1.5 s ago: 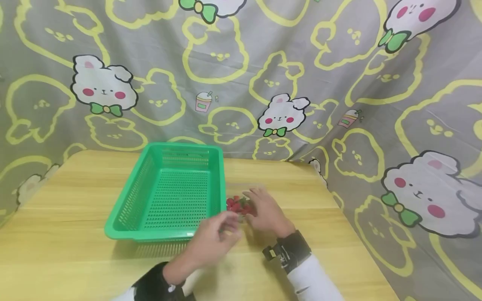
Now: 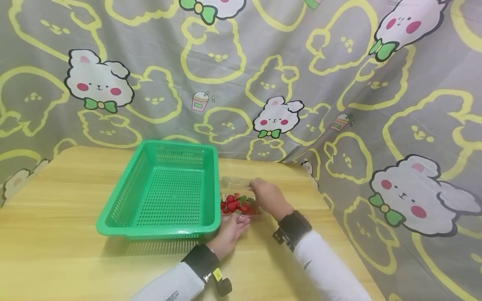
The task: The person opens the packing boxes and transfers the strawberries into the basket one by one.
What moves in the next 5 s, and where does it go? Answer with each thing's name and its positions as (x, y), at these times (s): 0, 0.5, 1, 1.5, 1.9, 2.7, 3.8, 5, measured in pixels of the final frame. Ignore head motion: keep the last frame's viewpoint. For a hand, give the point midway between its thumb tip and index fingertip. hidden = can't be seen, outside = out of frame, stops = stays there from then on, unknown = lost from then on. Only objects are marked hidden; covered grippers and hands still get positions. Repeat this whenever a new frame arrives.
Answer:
left hand: (242, 218) (244, 217) (245, 217) (252, 241) (184, 191) (108, 189) (116, 190) (118, 190)
right hand: (250, 190) (254, 165) (254, 166) (243, 181) (236, 199) (232, 209) (232, 213) (231, 200)

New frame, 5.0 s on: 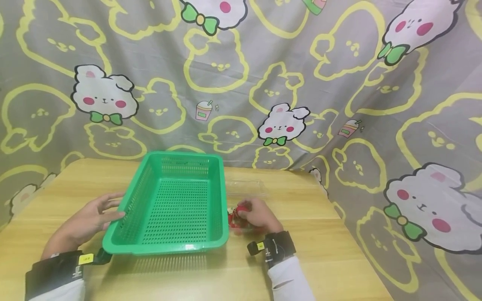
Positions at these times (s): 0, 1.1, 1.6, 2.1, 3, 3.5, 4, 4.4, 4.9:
red strawberry: (242, 208) (236, 203) (232, 200) (227, 200) (177, 235) stops
right hand: (237, 212) (235, 203) (233, 201) (228, 200) (227, 199) (236, 197) (243, 205) (244, 217) (245, 219)

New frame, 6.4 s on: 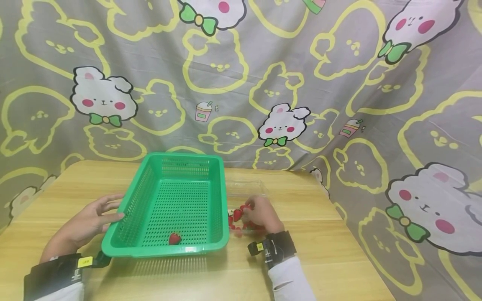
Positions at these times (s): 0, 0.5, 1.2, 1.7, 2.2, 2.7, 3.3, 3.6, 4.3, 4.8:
red strawberry: (246, 207) (245, 204) (243, 202) (238, 202) (236, 200) (231, 200) (224, 202) (220, 205) (193, 228) (193, 228)
right hand: (244, 210) (243, 207) (241, 202) (238, 201) (236, 200) (232, 200) (224, 202) (221, 206) (221, 206) (230, 202)

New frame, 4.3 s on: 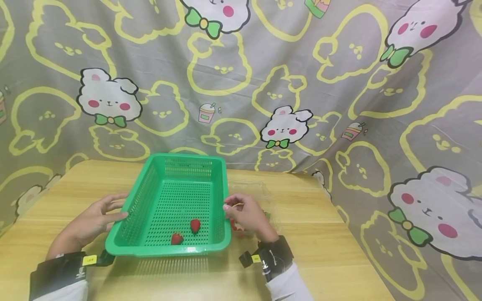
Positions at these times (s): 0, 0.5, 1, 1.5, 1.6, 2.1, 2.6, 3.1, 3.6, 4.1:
right hand: (223, 207) (232, 203) (237, 207) (238, 213) (238, 214) (239, 220) (239, 222) (239, 219) stops

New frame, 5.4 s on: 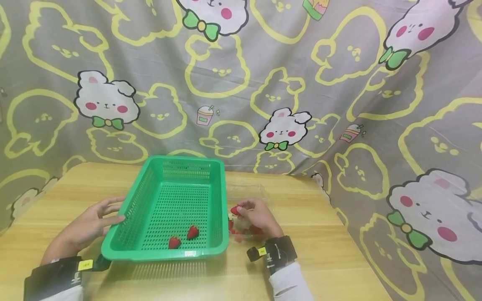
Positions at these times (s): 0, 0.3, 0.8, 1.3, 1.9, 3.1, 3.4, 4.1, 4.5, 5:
red strawberry: (236, 211) (234, 210) (233, 208) (233, 207) (228, 207) (216, 214) (160, 236) stops
right hand: (237, 209) (236, 209) (235, 208) (234, 206) (229, 207) (221, 212) (223, 210) (240, 204) (247, 209) (259, 223)

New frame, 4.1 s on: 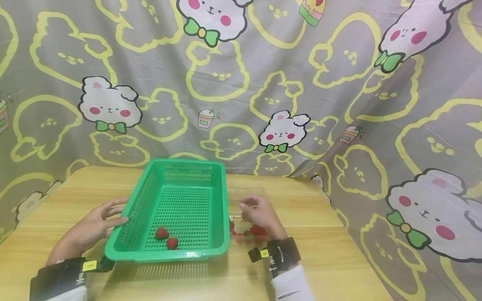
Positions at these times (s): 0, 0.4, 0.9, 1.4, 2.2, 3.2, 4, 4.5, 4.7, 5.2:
red strawberry: (257, 229) (257, 229) (257, 229) (254, 226) (250, 223) (249, 220) (246, 216) (243, 212) (241, 211) (236, 210)
right hand: (240, 205) (248, 211) (259, 224) (256, 227) (252, 223) (249, 218) (246, 212) (243, 210) (241, 209) (236, 209)

